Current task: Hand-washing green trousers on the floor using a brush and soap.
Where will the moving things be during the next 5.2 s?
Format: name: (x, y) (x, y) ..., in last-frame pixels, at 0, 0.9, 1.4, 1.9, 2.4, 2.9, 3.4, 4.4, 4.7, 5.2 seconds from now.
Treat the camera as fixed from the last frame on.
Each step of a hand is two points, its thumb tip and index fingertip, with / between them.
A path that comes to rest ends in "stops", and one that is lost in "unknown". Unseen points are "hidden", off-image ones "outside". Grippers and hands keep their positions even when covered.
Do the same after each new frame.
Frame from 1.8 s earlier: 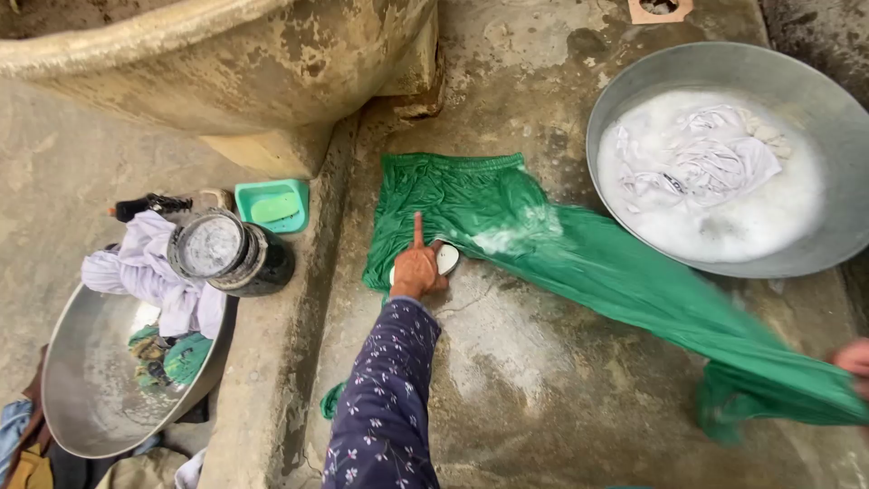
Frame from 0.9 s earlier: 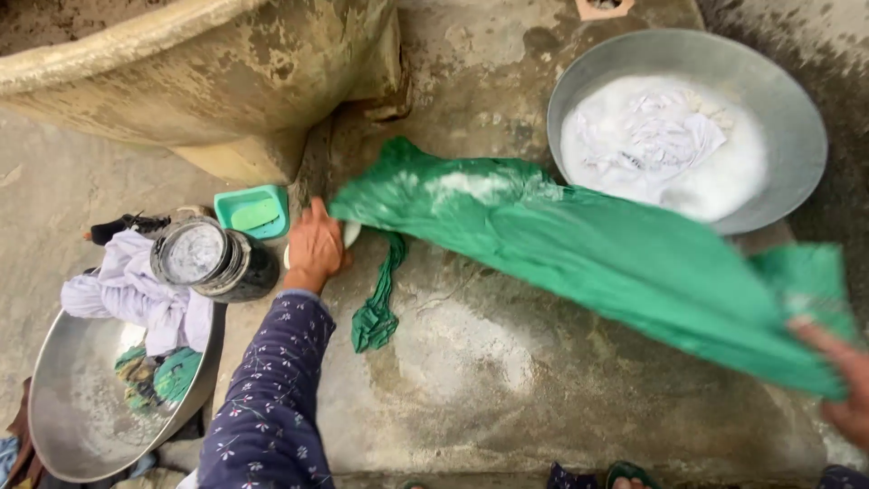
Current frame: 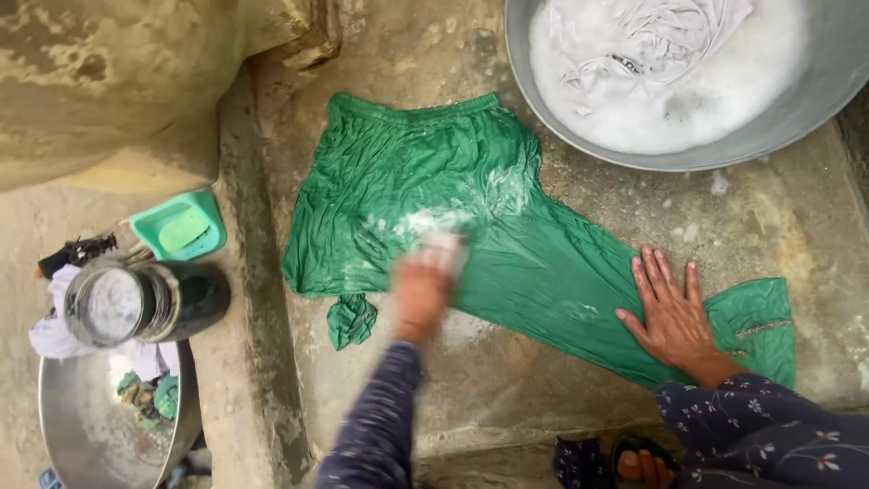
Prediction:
green trousers: (509, 251) (509, 251) (509, 251) (509, 251) (509, 251) (509, 251) (509, 251) (509, 251) (482, 242) (505, 238)
white and orange oval scrub brush: (437, 261) (593, 280) (554, 275) (533, 294) (574, 319) (584, 296) (581, 294) (387, 347) (375, 361) (355, 386)
left hand: (446, 271)/(449, 248) (554, 255)/(564, 238) (511, 246)/(520, 223) (495, 292)/(516, 266) (535, 326)/(556, 301) (561, 303)/(577, 276) (561, 280)/(572, 253) (397, 329)/(360, 303) (362, 298)/(298, 282) (311, 282)/(316, 270)
right hand: (619, 312)/(635, 259) (627, 324)/(653, 258) (630, 331)/(653, 264) (630, 327)/(653, 261) (631, 335)/(655, 269) (626, 329)/(650, 263) (634, 331)/(657, 266) (635, 346)/(628, 297) (687, 317)/(679, 307) (804, 291)/(801, 262)

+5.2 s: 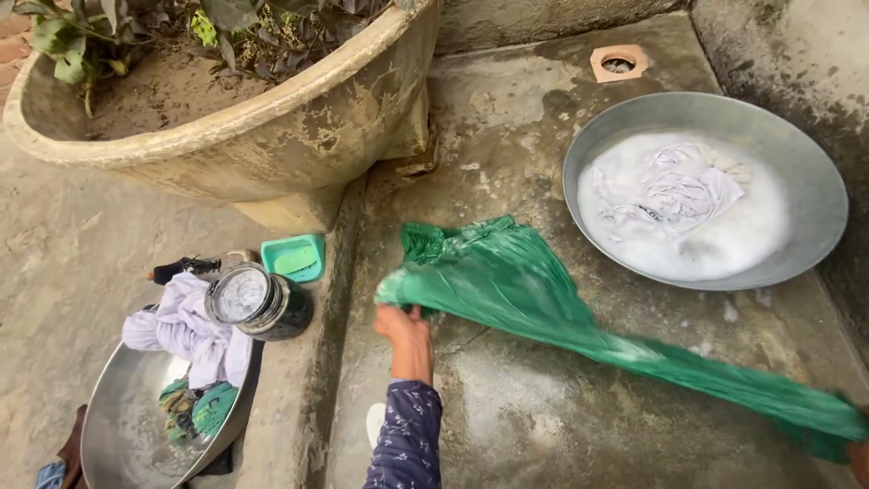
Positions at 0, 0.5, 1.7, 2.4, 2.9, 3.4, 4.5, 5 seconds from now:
green trousers: (543, 306) (442, 271) (484, 245) (468, 219) (470, 234) (471, 234) (485, 238) (485, 238)
white and orange oval scrub brush: (376, 425) (376, 425) (376, 425) (376, 425) (376, 425) (376, 425) (377, 389) (624, 339)
left hand: (379, 295)/(384, 287) (460, 105)/(453, 91) (379, 217)/(378, 216) (566, 359)/(559, 349) (573, 358)/(570, 351) (571, 360)/(564, 353) (404, 390)/(354, 366) (586, 363)/(577, 356)
right hand: (795, 433)/(792, 406) (570, 393)/(603, 413) (530, 208)/(529, 206) (594, 290)/(599, 283) (606, 293)/(610, 287) (617, 300)/(619, 292) (624, 361)/(620, 341) (643, 308)/(603, 305)

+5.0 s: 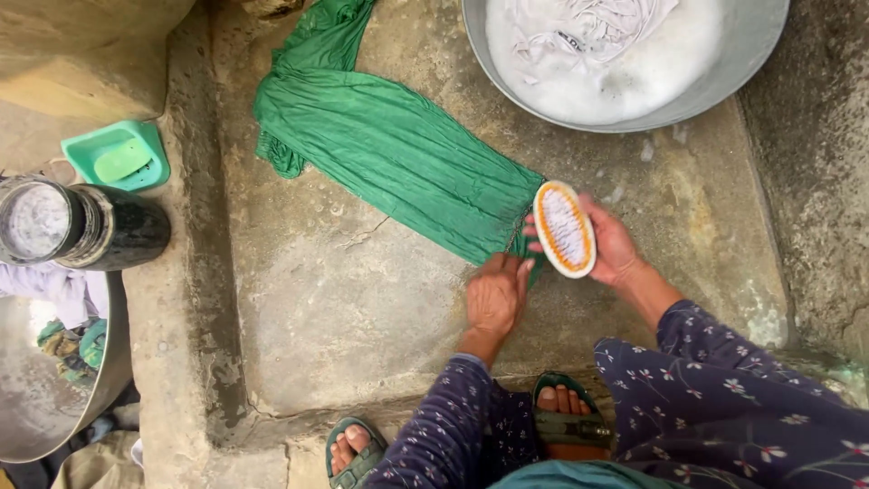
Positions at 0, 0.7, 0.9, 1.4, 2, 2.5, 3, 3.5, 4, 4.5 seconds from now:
white and orange oval scrub brush: (563, 228) (528, 276) (561, 190) (533, 205) (531, 180) (518, 226) (513, 247) (614, 97) (578, 103) (507, 269)
left hand: (526, 263)/(518, 255) (522, 319)/(522, 287) (525, 322)/(526, 287) (532, 336)/(525, 290) (525, 332)/(518, 286) (528, 338)/(523, 289) (527, 333)/(521, 285) (497, 290)/(504, 279) (498, 313)/(503, 280) (503, 316)/(501, 284)
right hand: (581, 191)/(538, 195) (537, 280)/(527, 234) (546, 232)/(551, 182) (525, 235)/(527, 189) (519, 224)/(523, 192) (521, 245)/(501, 207) (512, 256)/(485, 215) (589, 120)/(603, 75) (558, 148)/(574, 81) (516, 270)/(487, 222)

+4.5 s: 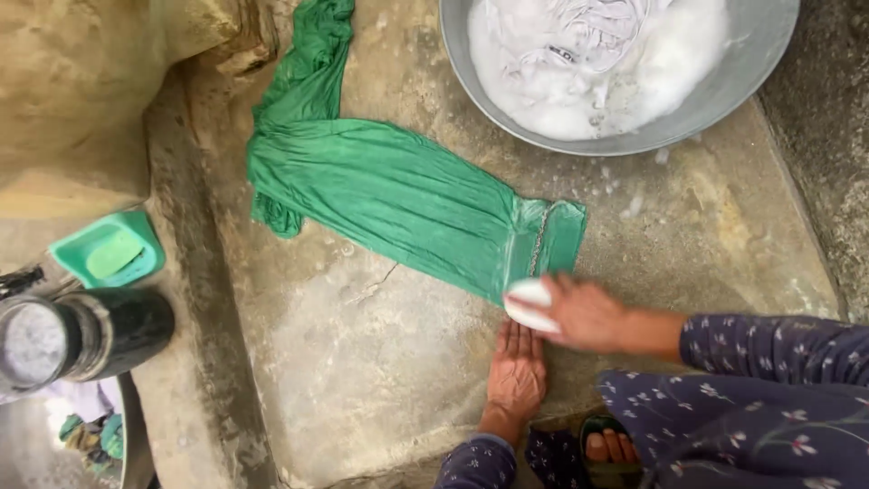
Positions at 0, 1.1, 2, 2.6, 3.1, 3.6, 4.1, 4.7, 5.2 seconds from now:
green trousers: (380, 186) (380, 186) (380, 186) (395, 197) (393, 190) stops
white and orange oval scrub brush: (535, 306) (562, 218) (500, 281) (448, 283) (474, 253) (482, 272) (486, 223) (387, 160) (396, 154)
left hand: (537, 351)/(529, 316) (539, 359)/(533, 319) (504, 275)/(493, 268) (458, 293)/(441, 241) (485, 266)/(477, 229) (478, 288)/(490, 251) (476, 232)/(470, 207) (415, 173)/(400, 147) (438, 172)/(419, 146)
right hand: (544, 300)/(505, 254) (554, 267)/(538, 218) (542, 314)/(519, 274) (593, 232)/(588, 200) (555, 311)/(561, 211) (560, 313)/(566, 209) (562, 306)/(578, 204) (572, 310)/(586, 209) (568, 310)/(580, 210)

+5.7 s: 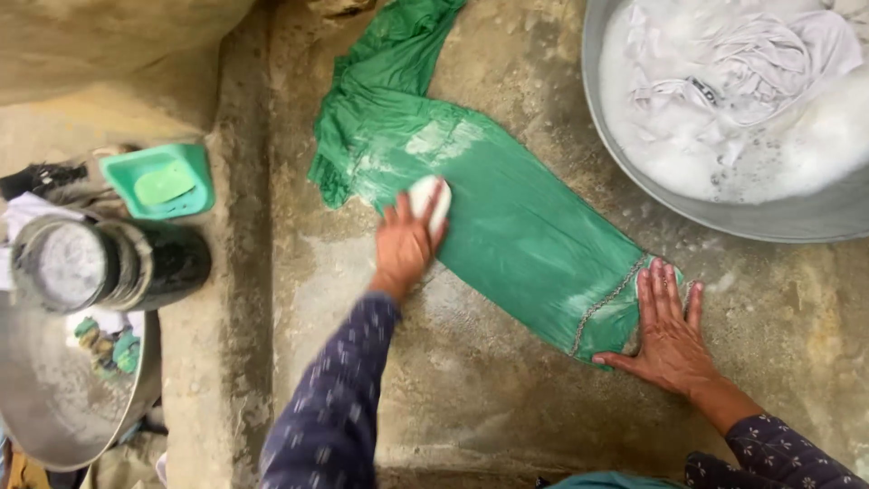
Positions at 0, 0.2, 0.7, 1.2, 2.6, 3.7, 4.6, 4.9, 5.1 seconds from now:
green trousers: (455, 197) (455, 197) (455, 197) (455, 197) (455, 197) (521, 241) (512, 249) stops
white and orange oval scrub brush: (428, 205) (464, 212) (401, 201) (415, 186) (388, 262) (304, 247) (391, 283) (579, 376) (430, 291)
left hand: (453, 228)/(453, 189) (486, 246)/(477, 204) (427, 230)/(416, 193) (447, 213)/(423, 187) (371, 254)/(382, 233) (302, 233)/(304, 235) (410, 307)/(401, 273) (518, 334)/(532, 304) (447, 312)/(438, 281)
right hand: (598, 366)/(644, 269) (596, 367)/(645, 273) (594, 372)/(639, 276) (592, 371)/(638, 274) (831, 360)/(863, 361) (857, 409)/(857, 395) (636, 389)/(659, 325) (633, 391)/(655, 326) (642, 391)/(663, 323)

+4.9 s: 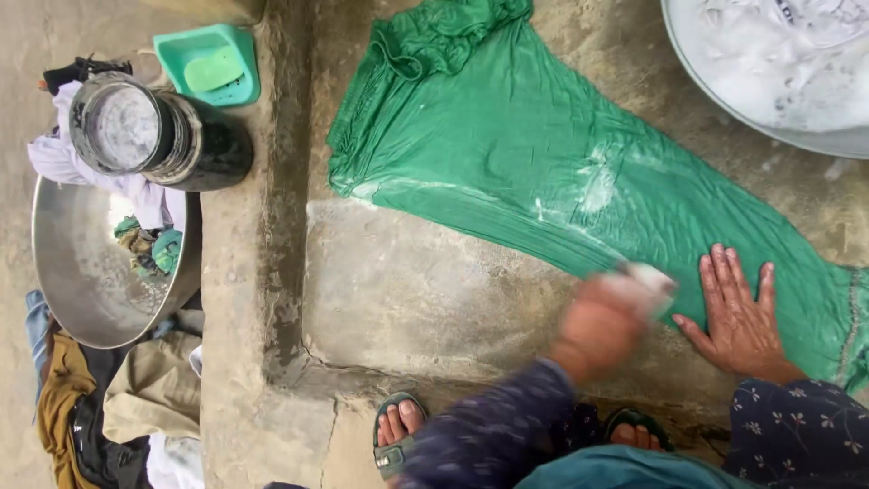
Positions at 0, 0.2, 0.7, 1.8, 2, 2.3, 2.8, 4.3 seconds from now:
white and orange oval scrub brush: (638, 293) (482, 212) (542, 211) (557, 122) (439, 56) (631, 141) (630, 232) (568, 259)
left hand: (576, 253)/(596, 222) (497, 233)/(490, 202) (526, 236)/(532, 207) (559, 148)/(571, 114) (496, 82)/(479, 41) (601, 162)/(603, 154) (597, 253)/(625, 221) (552, 285)/(563, 261)
right hand: (680, 318)/(711, 256) (690, 317)/(722, 253) (664, 301)/(685, 209) (689, 257)/(719, 175) (684, 257)/(714, 175) (687, 261)/(722, 181) (692, 266)/(720, 184) (679, 356)/(700, 287)

